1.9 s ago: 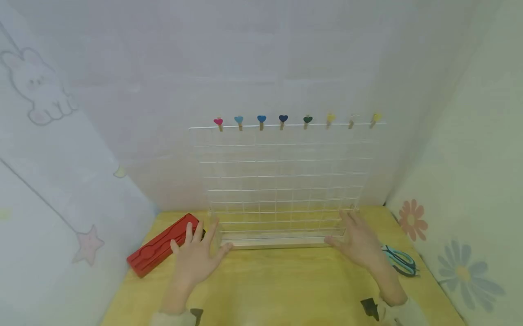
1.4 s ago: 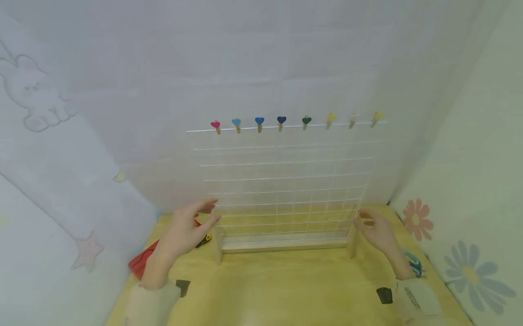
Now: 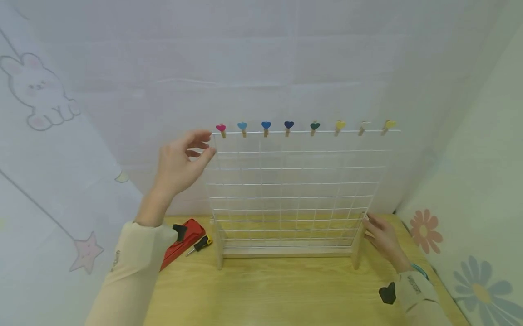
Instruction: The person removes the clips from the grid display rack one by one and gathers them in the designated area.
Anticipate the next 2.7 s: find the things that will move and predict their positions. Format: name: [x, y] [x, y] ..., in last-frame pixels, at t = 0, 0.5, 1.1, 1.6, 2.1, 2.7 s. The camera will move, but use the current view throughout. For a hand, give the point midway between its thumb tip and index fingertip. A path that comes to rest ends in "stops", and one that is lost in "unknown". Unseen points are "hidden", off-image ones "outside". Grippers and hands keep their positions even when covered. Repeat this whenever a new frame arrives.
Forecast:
left hand: [206, 141] [212, 124] [218, 125] [217, 124] [216, 123] [211, 120]

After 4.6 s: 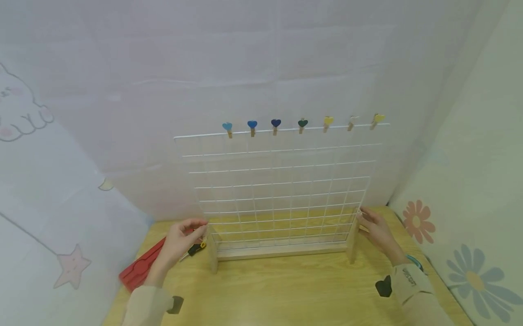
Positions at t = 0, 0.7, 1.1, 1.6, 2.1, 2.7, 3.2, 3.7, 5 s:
pink heart wooden clip: [205, 233] [203, 266] [206, 276] [211, 281] stops
left hand: [200, 226] [197, 260] [199, 270] [203, 276] [205, 276] [204, 275] [200, 270] [196, 246] [213, 143]

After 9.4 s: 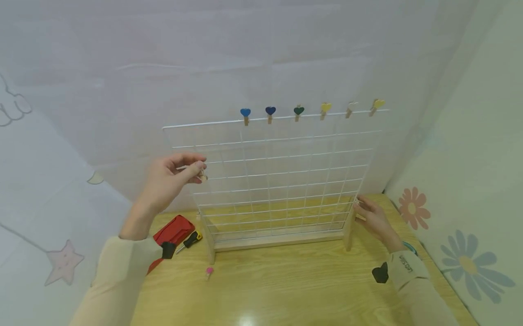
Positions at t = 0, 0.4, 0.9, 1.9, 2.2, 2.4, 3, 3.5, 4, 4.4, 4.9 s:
light blue heart wooden clip: [203, 174] [203, 213] [207, 241] [196, 271] [197, 272] [198, 273] [200, 274] stops
left hand: [198, 164] [199, 203] [204, 234] [190, 262] [191, 265] [192, 265] [194, 267] [194, 267] [194, 268] [195, 267] [189, 265]

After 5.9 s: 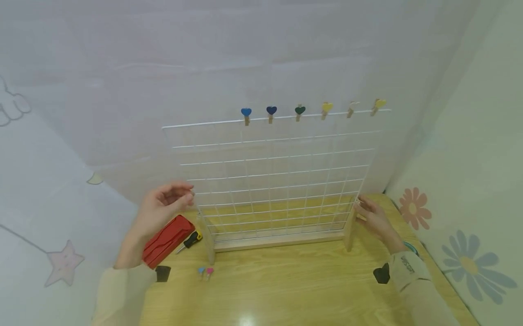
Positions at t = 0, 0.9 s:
left hand: [187, 195] [223, 118]

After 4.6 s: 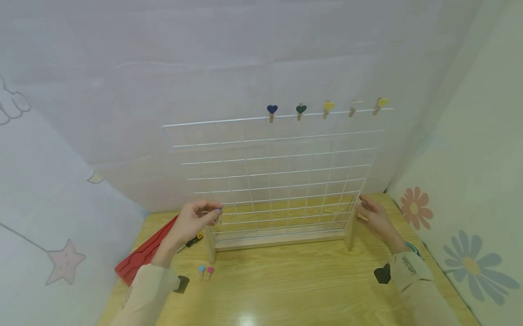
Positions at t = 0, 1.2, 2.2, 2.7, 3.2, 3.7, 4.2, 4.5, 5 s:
royal blue heart wooden clip: [220, 216] [192, 261] [192, 273] stops
left hand: [215, 211] [189, 252] [186, 268] [187, 268] [186, 268] [174, 264] [191, 234] [214, 217] [239, 174]

